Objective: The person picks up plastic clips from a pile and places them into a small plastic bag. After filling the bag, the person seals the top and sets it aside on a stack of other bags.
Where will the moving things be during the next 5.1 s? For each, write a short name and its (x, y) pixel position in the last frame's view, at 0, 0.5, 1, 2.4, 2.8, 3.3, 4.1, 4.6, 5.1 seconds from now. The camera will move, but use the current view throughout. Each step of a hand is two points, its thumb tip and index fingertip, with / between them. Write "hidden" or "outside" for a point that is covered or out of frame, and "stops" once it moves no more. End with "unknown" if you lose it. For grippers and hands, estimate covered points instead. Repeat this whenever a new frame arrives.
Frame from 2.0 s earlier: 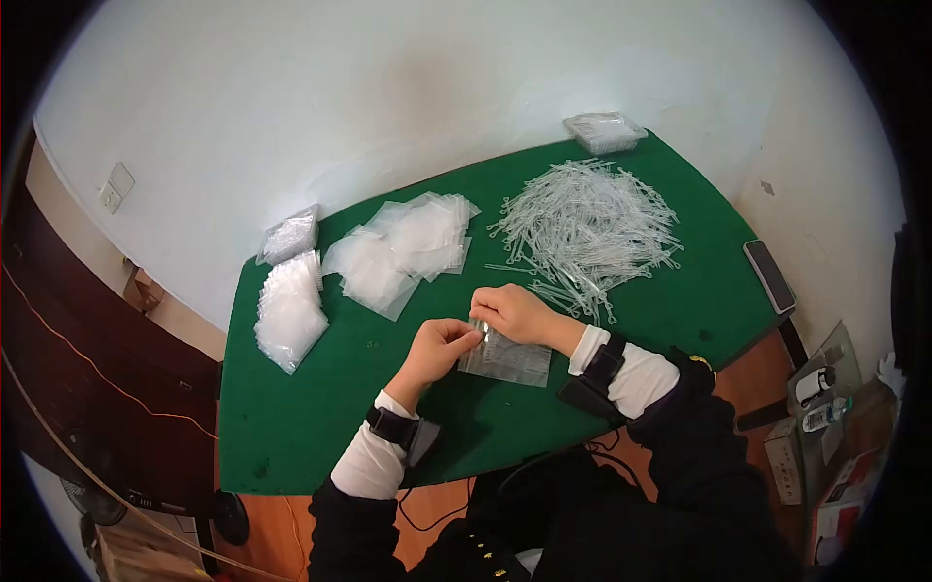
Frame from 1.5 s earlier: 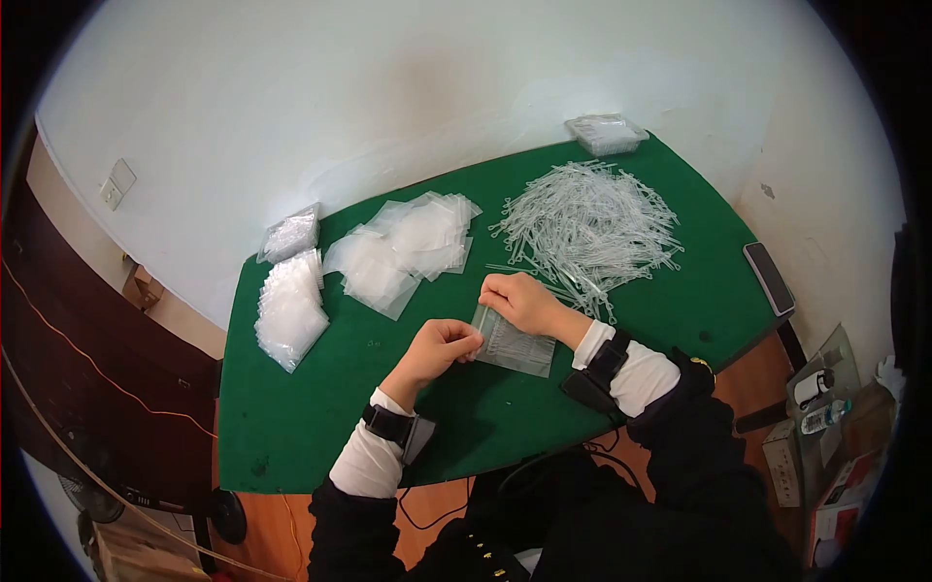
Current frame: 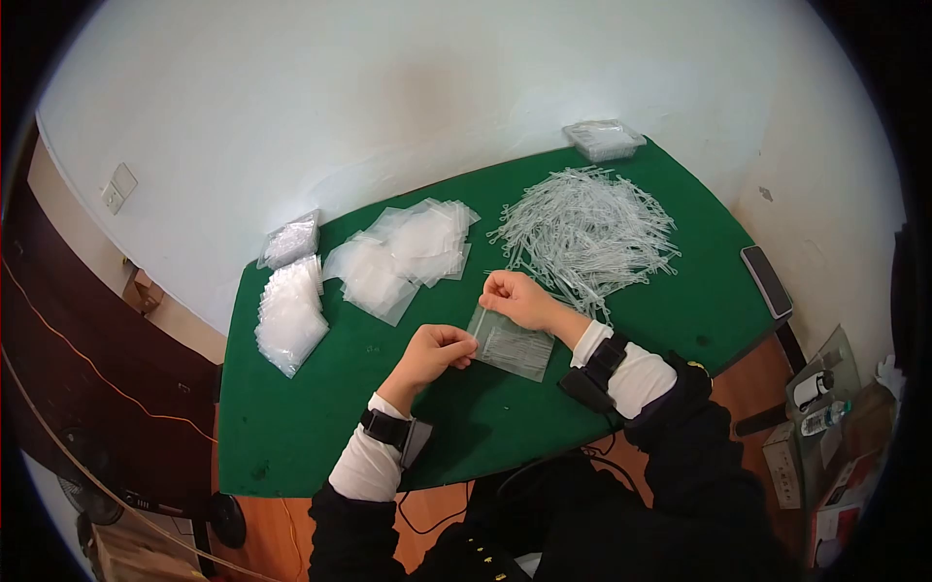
small clear zip bag of clips: (511, 345) (509, 353) (499, 360) (469, 307) (470, 307) (444, 313) (280, 351) stops
left hand: (472, 344)/(475, 347) (476, 344)/(475, 349) (478, 341)/(476, 350) (453, 318)/(455, 326) (451, 316)/(453, 323) (420, 319)/(423, 326) (275, 351)/(277, 357) (292, 366)/(253, 351) (306, 357)/(286, 325)
right hand: (482, 302)/(490, 303) (481, 327)/(485, 324) (473, 323)/(478, 326) (497, 269)/(507, 277) (495, 269)/(506, 277) (495, 268)/(504, 274) (496, 275)/(509, 284) stops

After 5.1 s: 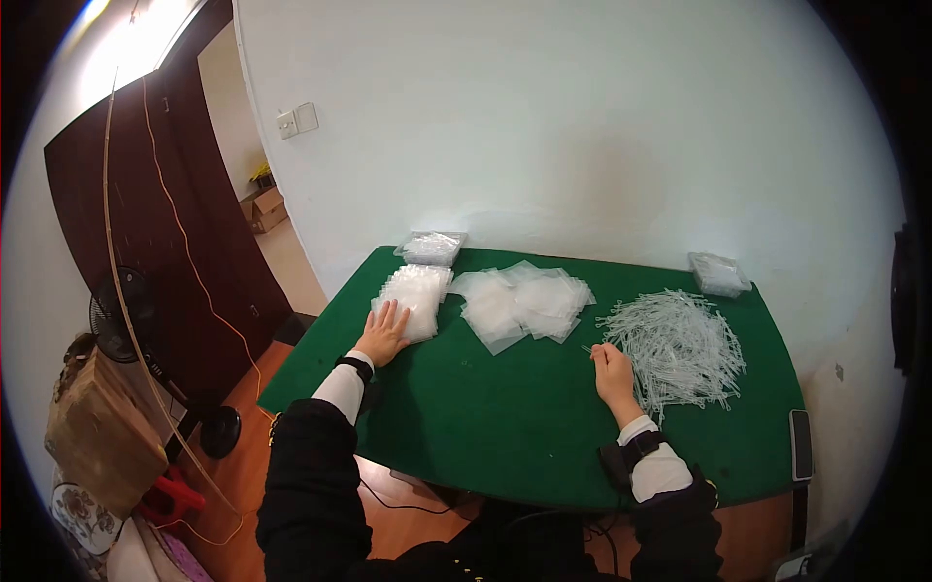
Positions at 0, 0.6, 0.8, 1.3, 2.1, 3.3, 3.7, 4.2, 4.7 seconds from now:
small bunch of clear plastic clips: hidden hidden hidden hidden (599, 349) (564, 374) (547, 372) (543, 369) (530, 363)
left hand: (407, 342)/(405, 308) (410, 337)/(411, 302) (426, 333)/(426, 296) (545, 376)/(551, 343) (529, 360)/(531, 353) (534, 366)/(536, 358) (541, 367)/(556, 369) (536, 360)/(545, 366) (520, 341)/(530, 345)
right hand: (596, 346)/(600, 360) (602, 365)/(628, 346) (599, 367)/(618, 351) (608, 367)/(609, 361) (612, 351)/(611, 350) (559, 390)/(560, 390) (544, 400)/(548, 405) (546, 397)/(551, 402) (563, 382)/(567, 385)

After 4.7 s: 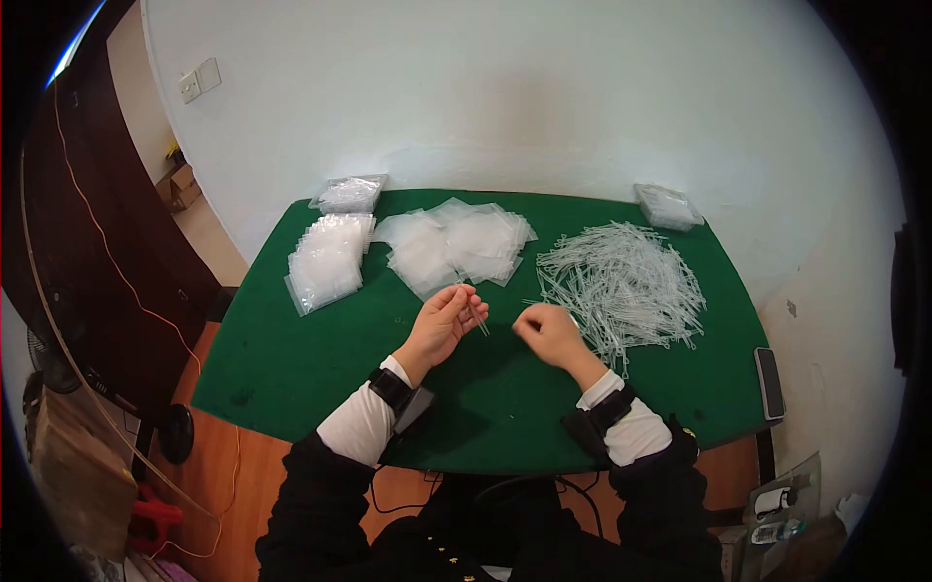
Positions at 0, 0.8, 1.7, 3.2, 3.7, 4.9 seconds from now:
clear plastic clip: hidden (541, 299) (535, 311) (493, 320) hidden hidden
left hand: (459, 289)/(472, 292) (463, 292)/(481, 288) (469, 297)/(485, 300) (475, 301)/(497, 303) (481, 306)/(502, 311) unknown
right hand: (515, 331)/(519, 334) (546, 310)/(548, 309) (539, 303)/(536, 281) (497, 335)/(498, 344) (497, 338)/(499, 348) (552, 340)/(564, 341)

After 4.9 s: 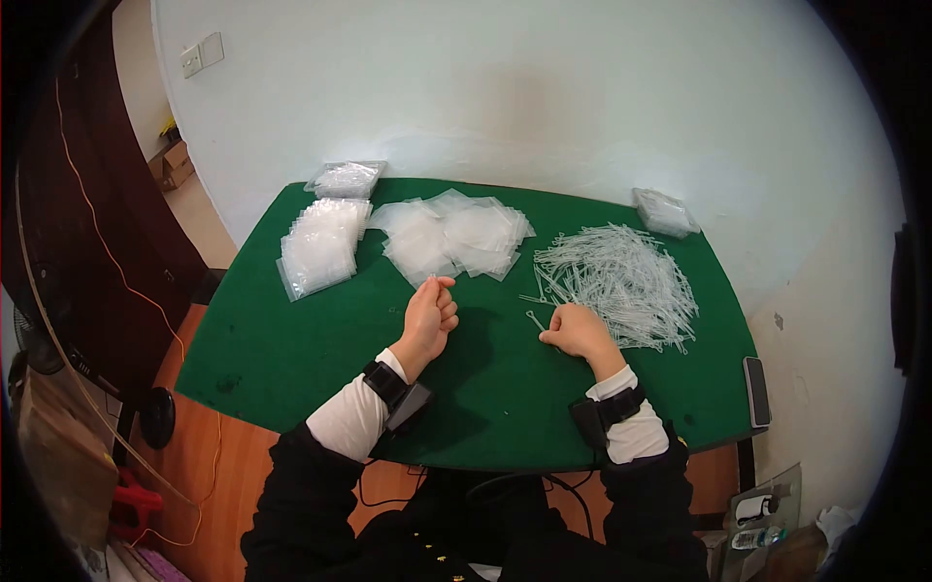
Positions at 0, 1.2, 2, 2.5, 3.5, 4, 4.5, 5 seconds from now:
small bunch of clear plastic clips: hidden (487, 304) (489, 311) (480, 305) (454, 289) (471, 294) (467, 293) (479, 298)
clear plastic clip: (539, 324) (491, 313) hidden hidden hidden hidden hidden hidden
clear plastic clip: hidden hidden hidden hidden hidden (550, 294) (528, 320) (495, 314)
right hand: (548, 337)/(560, 339) (496, 329)/(493, 336) (494, 329)/(495, 339) (493, 334)/(490, 339) (560, 304)/(561, 304) (559, 302)/(562, 302) (532, 295)/(533, 291) (503, 313)/(504, 314)

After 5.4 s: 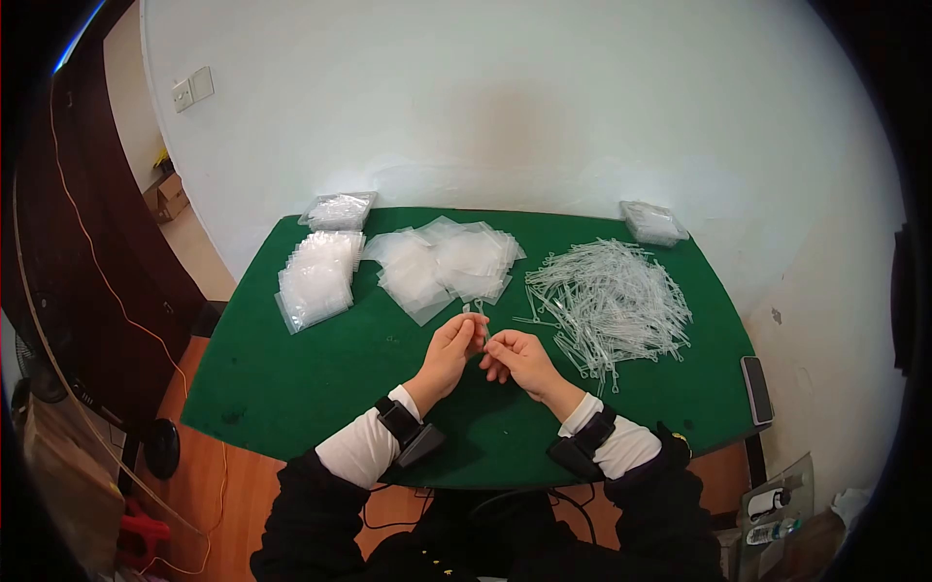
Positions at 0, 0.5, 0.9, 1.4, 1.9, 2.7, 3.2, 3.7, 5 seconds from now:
small bunch of clear plastic clips: (470, 322) (475, 324) (476, 327) (478, 329) (444, 318) (435, 314) (433, 311) (445, 318) (453, 318)
clear plastic clip: hidden hidden hidden hidden hidden (537, 320) (531, 311) (502, 355) (470, 340)
left hand: (469, 321)/(485, 320) (469, 320)/(490, 320) (472, 322)/(491, 322) (475, 324)/(493, 327) (446, 309)/(455, 318) (434, 305)/(450, 304) (430, 307)/(443, 302) (447, 313)/(463, 310) (448, 315)/(465, 315)
right hand: (490, 345)/(488, 352) (490, 345)/(487, 356) (490, 344)/(481, 340) (488, 347)/(478, 341) (558, 309)/(559, 308) (554, 326)/(558, 324) (540, 319)/(543, 317) (503, 366)/(504, 358) (476, 348)/(475, 360)

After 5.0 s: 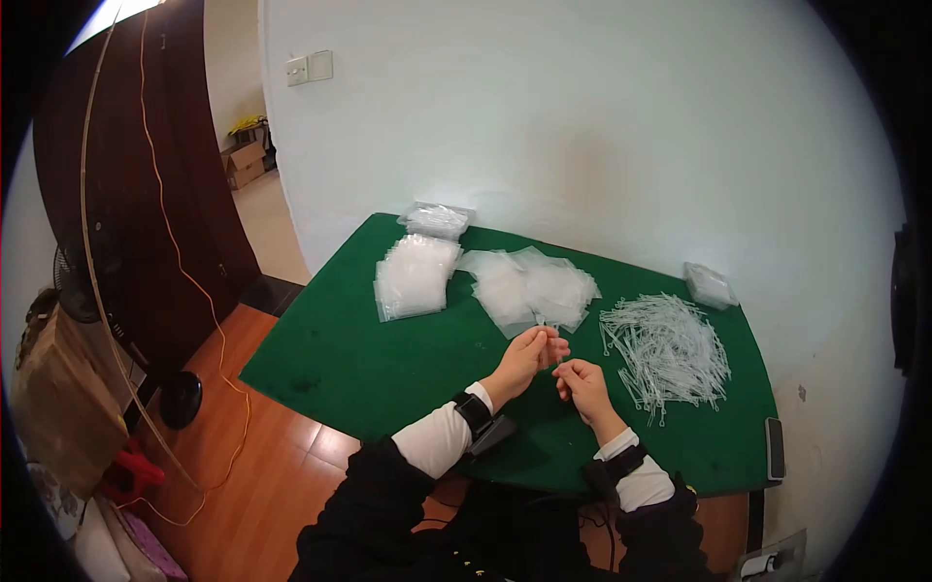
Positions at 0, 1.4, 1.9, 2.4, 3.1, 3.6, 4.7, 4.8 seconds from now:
small bunch of clear plastic clips: (546, 335) (555, 346) (541, 343) (540, 340) (536, 336) (535, 335) (562, 352) (563, 354)
clear plastic clip: hidden hidden hidden (607, 342) (623, 343) (578, 374) hidden hidden
left hand: (543, 331)/(557, 334) (556, 340)/(567, 344) (545, 333)/(553, 340) (539, 335)/(547, 342) (537, 338)/(544, 344) (535, 330)/(545, 336) (565, 349)/(577, 353) (564, 351)/(576, 355)
right hand: (562, 364)/(557, 375) (562, 363)/(562, 380) (572, 361)/(573, 370) (604, 354)/(615, 353) (629, 351)/(633, 350) (579, 390)/(582, 388) (572, 370)/(568, 379) (571, 368)/(564, 374)

